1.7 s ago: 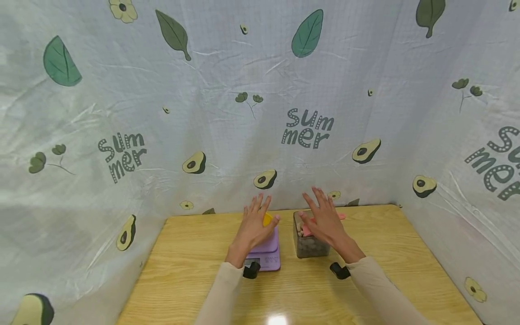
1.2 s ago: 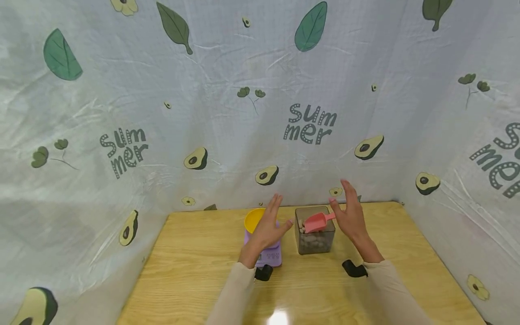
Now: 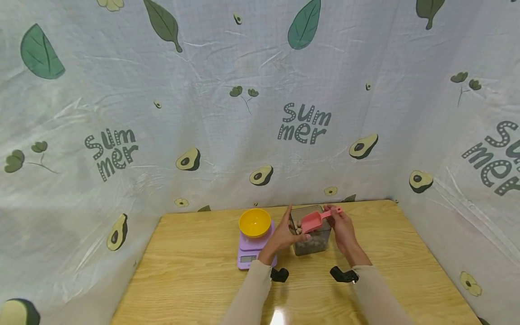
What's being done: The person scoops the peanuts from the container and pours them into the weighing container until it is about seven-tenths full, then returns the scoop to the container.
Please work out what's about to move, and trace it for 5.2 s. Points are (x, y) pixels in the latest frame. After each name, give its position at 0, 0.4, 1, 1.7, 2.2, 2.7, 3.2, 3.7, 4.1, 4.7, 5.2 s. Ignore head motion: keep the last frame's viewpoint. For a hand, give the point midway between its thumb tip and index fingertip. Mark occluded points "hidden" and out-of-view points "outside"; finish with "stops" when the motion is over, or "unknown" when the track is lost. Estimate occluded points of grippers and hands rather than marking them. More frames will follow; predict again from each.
pink plastic scoop: (314, 220) (318, 216) (316, 214) (313, 218) (311, 219) (315, 216) (318, 216) (318, 207) (299, 203) (273, 211) (269, 209)
left hand: (297, 219) (296, 220) (297, 220) (297, 220) (298, 220) (298, 220) (298, 220) (285, 214) (252, 219) (247, 224) (246, 225)
right hand: (327, 205) (326, 201) (313, 208) (315, 209) (313, 208) (322, 205) (336, 206) (338, 201) (314, 196) (284, 199) (272, 197)

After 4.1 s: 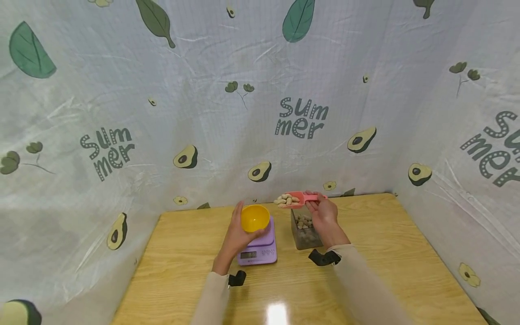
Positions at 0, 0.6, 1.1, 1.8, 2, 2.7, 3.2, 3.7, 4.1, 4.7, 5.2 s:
pink plastic scoop: (296, 200) (271, 207) (267, 205) (270, 207) (274, 204) (311, 197) (318, 205) (318, 207) (315, 213) stops
left hand: (250, 215) (246, 221) (245, 222) (244, 222) (242, 217) (273, 209) (294, 215) (297, 216) stops
right hand: (313, 192) (283, 195) (271, 193) (284, 195) (292, 194) (328, 187) (327, 191) (315, 200) (311, 203) (316, 200) (316, 200)

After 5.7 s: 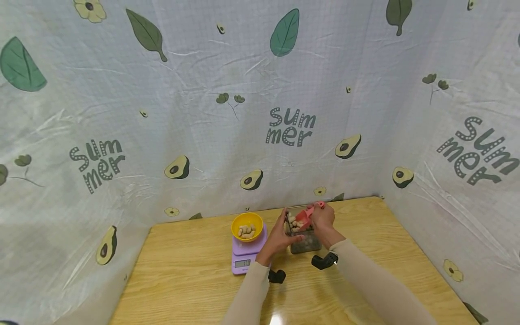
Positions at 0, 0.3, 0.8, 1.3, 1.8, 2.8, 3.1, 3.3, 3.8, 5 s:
pink plastic scoop: (306, 216) (304, 216) (307, 215) (304, 214) (308, 214) (288, 206) (274, 208) (268, 211) (261, 214) (268, 209)
left hand: (291, 221) (292, 221) (291, 221) (292, 221) (291, 221) (262, 214) (242, 218) (237, 223) stops
right hand: (310, 204) (309, 204) (315, 203) (314, 205) (325, 207) (305, 196) (290, 198) (282, 200) (270, 203) (277, 196)

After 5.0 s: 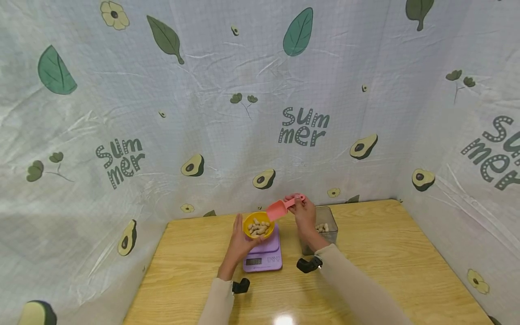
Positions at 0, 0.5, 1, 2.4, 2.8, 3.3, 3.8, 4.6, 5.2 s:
pink plastic scoop: (279, 209) (302, 205) (320, 211) (322, 219) (320, 221) (315, 222) (316, 220) (319, 216) (323, 210)
left hand: (248, 226) (261, 219) (292, 220) (303, 222) (303, 222) unknown
right hand: (289, 196) (315, 191) (332, 195) (318, 207) (317, 208) (316, 208) (322, 205) (333, 206) (340, 201)

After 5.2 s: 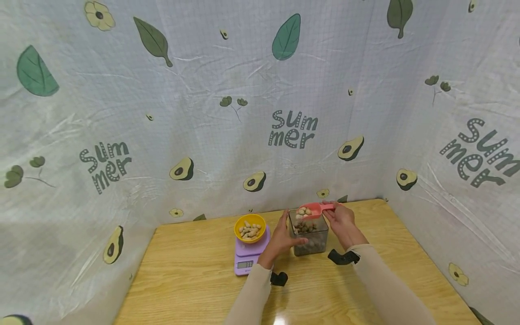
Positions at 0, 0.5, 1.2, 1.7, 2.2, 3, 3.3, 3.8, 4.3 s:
pink plastic scoop: (313, 210) (304, 204) (275, 208) (266, 213) (262, 210) (271, 211) (281, 210) (304, 207) (311, 213)
left hand: (294, 223) (278, 218) (242, 225) (242, 228) (243, 230) (238, 226) (238, 218) (262, 214) (289, 223)
right hand: (329, 201) (320, 195) (291, 199) (277, 203) (265, 199) (285, 199) (296, 198) (318, 195) (318, 198)

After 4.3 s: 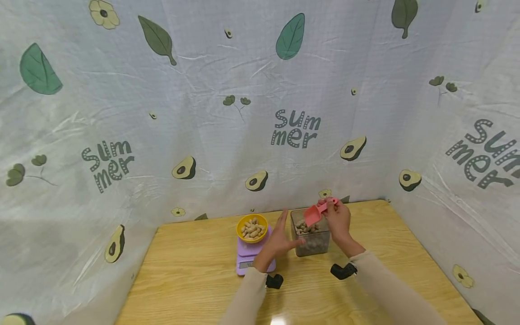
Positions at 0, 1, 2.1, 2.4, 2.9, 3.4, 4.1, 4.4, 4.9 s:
pink plastic scoop: (314, 214) (309, 213) (311, 217) (310, 215) (310, 215) (316, 213) (310, 203) (300, 202) (282, 207)
left hand: (292, 224) (298, 222) (299, 222) (299, 222) (299, 222) (299, 222) (287, 211) (268, 210) (242, 217)
right hand: (322, 199) (307, 207) (317, 205) (319, 205) (325, 206) (334, 208) (329, 196) (318, 195) (299, 198)

